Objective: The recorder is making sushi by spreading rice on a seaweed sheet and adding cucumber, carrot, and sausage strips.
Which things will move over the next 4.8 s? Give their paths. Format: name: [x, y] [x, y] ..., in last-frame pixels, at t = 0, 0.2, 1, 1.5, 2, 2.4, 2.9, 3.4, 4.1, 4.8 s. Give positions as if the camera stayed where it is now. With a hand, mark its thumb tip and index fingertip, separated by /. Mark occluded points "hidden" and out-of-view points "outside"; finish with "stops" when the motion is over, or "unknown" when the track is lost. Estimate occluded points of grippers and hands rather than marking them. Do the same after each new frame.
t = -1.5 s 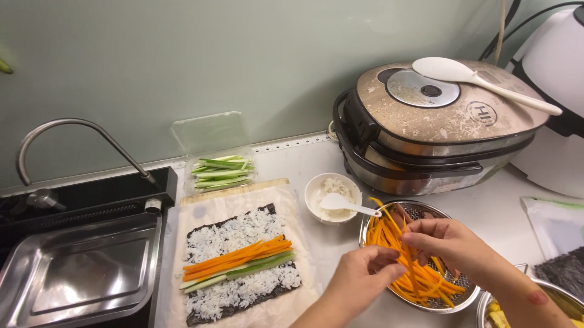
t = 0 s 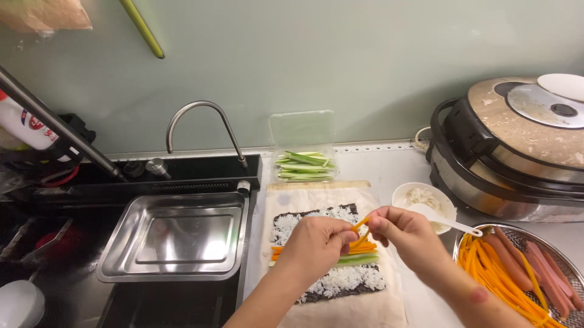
small bunch of carrot strips: [361, 230] [354, 225] [344, 223] [333, 217] [347, 240] [354, 239] [345, 244] stops
pink sausage strip: hidden hidden hidden hidden hidden hidden hidden [564, 272] [393, 261] [285, 274]
left hand: [352, 237]/[354, 240] [342, 231]/[340, 233] [352, 224]/[357, 225] [342, 214]/[344, 213] [336, 240]/[341, 235] [345, 245]/[345, 241] [408, 255]/[404, 251] [529, 296]/[532, 290] [387, 266]/[379, 251] [280, 280]/[279, 274]
right hand: [373, 222]/[367, 231] [377, 209]/[366, 215] [362, 217]/[362, 205] [359, 226]/[354, 222] [365, 242]/[361, 236] [365, 244]/[362, 234] [463, 235]/[464, 227] [549, 285]/[555, 272] [398, 265]/[389, 250] [304, 277]/[307, 269]

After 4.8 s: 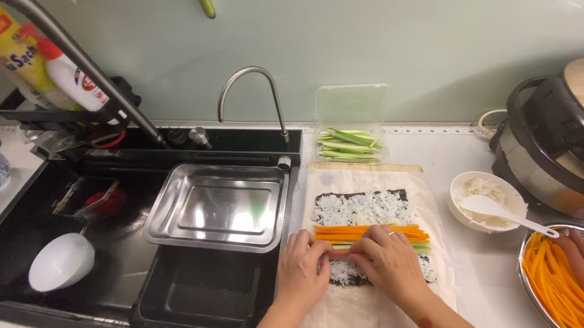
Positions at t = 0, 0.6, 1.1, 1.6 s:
pink sausage strip: [339, 253] [380, 258] stops
pink sausage strip: hidden hidden outside [414, 261]
left hand: [326, 258]/[326, 252] [477, 268]/[476, 261] [531, 283]/[535, 278] [363, 241]/[365, 235]
right hand: [351, 258]/[356, 251] [581, 245]/outside outside [428, 265]/[422, 250]

